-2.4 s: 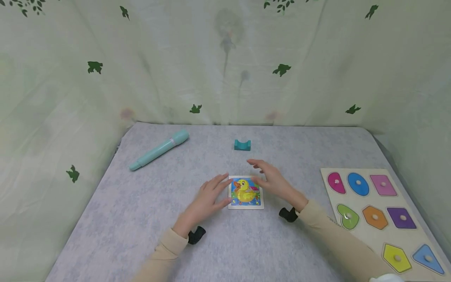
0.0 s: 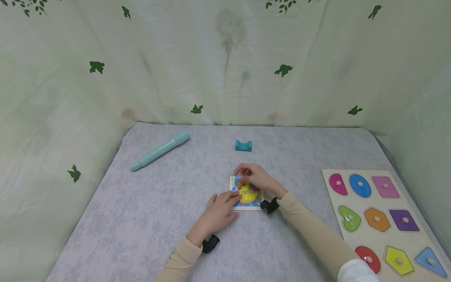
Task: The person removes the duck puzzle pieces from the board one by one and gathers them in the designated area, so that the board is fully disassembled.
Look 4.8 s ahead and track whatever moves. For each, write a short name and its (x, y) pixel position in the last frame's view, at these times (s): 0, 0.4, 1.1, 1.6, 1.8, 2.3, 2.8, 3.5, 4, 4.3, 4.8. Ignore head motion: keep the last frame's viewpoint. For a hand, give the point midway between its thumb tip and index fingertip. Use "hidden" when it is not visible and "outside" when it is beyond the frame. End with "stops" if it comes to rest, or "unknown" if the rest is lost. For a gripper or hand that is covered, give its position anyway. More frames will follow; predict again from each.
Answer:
blue puzzle piece with orange beak: (240, 182) (263, 176) (272, 178) stops
duck head puzzle piece: (246, 186) (246, 186) (246, 186) (246, 186) (246, 186) (246, 186) (246, 184) (246, 183) (245, 183) (245, 182) (273, 174)
right hand: (232, 176) (256, 171) (264, 175) (265, 175) (259, 175) (239, 184) (240, 187) (240, 186) (239, 182) (239, 179) (267, 170)

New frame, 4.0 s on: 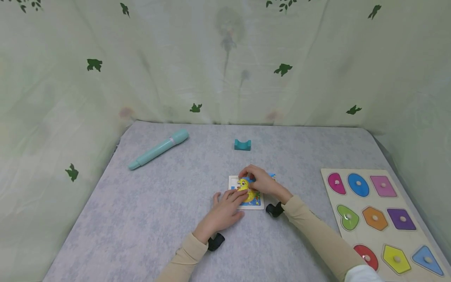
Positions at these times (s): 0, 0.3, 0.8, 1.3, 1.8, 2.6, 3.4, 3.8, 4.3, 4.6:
duck head puzzle piece: (245, 183) (245, 182) (273, 173) (284, 179) (282, 178) hidden (282, 179) stops
blue and green corner puzzle piece: (255, 183) (255, 183) (255, 183) (255, 183) (255, 183) (255, 183) (255, 184) (255, 181) (266, 179) (286, 177)
right hand: (238, 181) (238, 178) (266, 169) (276, 174) (276, 175) (257, 178) (249, 185) (247, 179) (259, 174) (279, 173)

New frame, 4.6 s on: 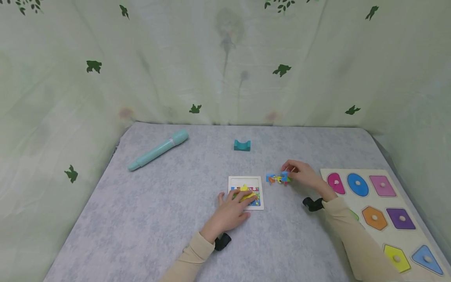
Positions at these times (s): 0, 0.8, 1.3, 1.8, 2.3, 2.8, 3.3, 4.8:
blue and green corner puzzle piece: (285, 177) (293, 180) stops
pink and yellow duck tail puzzle piece: (256, 191) (256, 191) (256, 191) (256, 191) (255, 191) (254, 189) (262, 189) (294, 192)
right hand: (278, 173) (286, 177) (285, 176) (256, 186) (249, 192) (247, 189) (257, 184) (287, 189)

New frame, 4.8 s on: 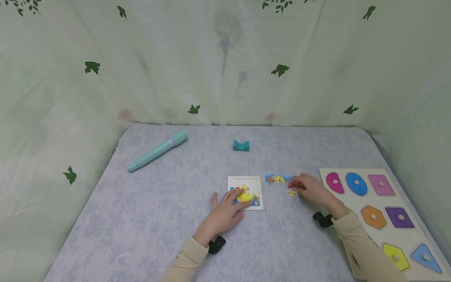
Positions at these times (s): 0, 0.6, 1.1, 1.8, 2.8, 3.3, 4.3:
yellow duck body puzzle piece: (245, 192) (245, 192) (244, 192) (245, 190) (270, 189) (283, 190) (282, 193)
right hand: (286, 189) (264, 187) (241, 191) (239, 189) (264, 184) (275, 184) (268, 184)

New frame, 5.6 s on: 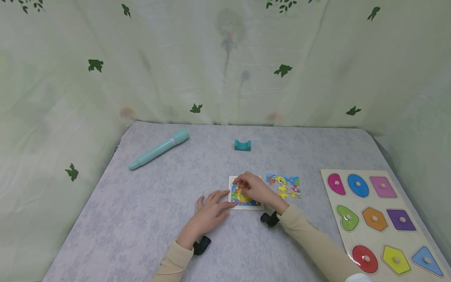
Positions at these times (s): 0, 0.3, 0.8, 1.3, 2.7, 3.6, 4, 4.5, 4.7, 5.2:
blue and yellow duck chest puzzle piece: (237, 190) (237, 190) (259, 188) (272, 189) hidden hidden hidden (272, 189) stops
blue corner puzzle piece with plant: (256, 203) (256, 203) (256, 203) (256, 203) (256, 203) (256, 200) (257, 198) (285, 200) (293, 204) (297, 206)
right hand: (231, 188) (230, 188) (252, 184) (263, 186) (253, 194) (249, 199) (251, 194) (278, 195) (287, 197) (290, 201)

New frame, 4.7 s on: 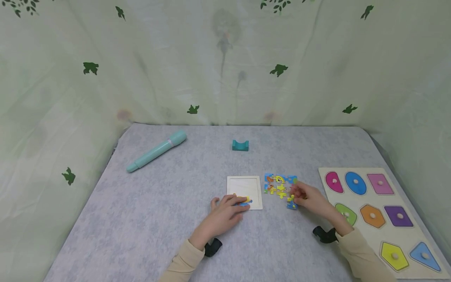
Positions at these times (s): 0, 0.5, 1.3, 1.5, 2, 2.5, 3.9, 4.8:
yellow and blue duck belly puzzle piece: (246, 202) (246, 202) (246, 202) (246, 202) (246, 202) (244, 201) (281, 194) (282, 202)
right hand: (285, 197) (288, 200) (288, 198) (277, 195) (247, 197) (241, 199) (275, 190) (275, 200)

